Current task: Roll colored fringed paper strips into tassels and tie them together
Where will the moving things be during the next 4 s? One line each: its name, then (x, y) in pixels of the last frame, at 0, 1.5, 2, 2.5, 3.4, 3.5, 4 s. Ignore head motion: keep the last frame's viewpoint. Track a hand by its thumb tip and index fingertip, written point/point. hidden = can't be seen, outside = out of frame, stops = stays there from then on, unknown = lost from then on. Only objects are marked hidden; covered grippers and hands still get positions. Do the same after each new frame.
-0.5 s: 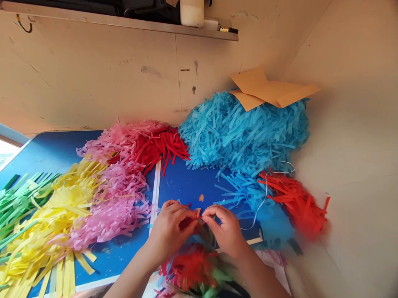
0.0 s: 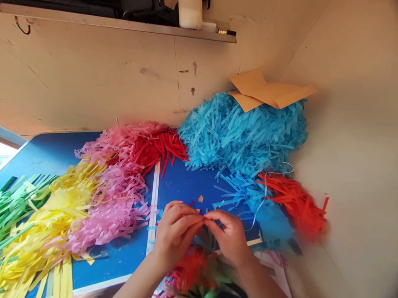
red fringed paper tassel: (188, 267) (197, 265) (198, 228) (191, 242) (177, 260) (177, 261) (180, 263)
thin white string: (264, 197) (264, 197) (261, 206) (273, 209) (206, 220) (192, 210) (194, 212)
left hand: (199, 219)/(203, 219) (203, 221)/(207, 226) (209, 218)/(203, 223) (200, 215)/(198, 220) (180, 223)/(182, 219) (180, 222)/(180, 216) (188, 223)/(184, 221)
right hand: (206, 219)/(202, 220) (209, 224)/(203, 224) (265, 173)/(267, 177) (274, 183)/(266, 184) (220, 201)/(211, 203) (207, 214)/(200, 222) (194, 225)/(196, 235)

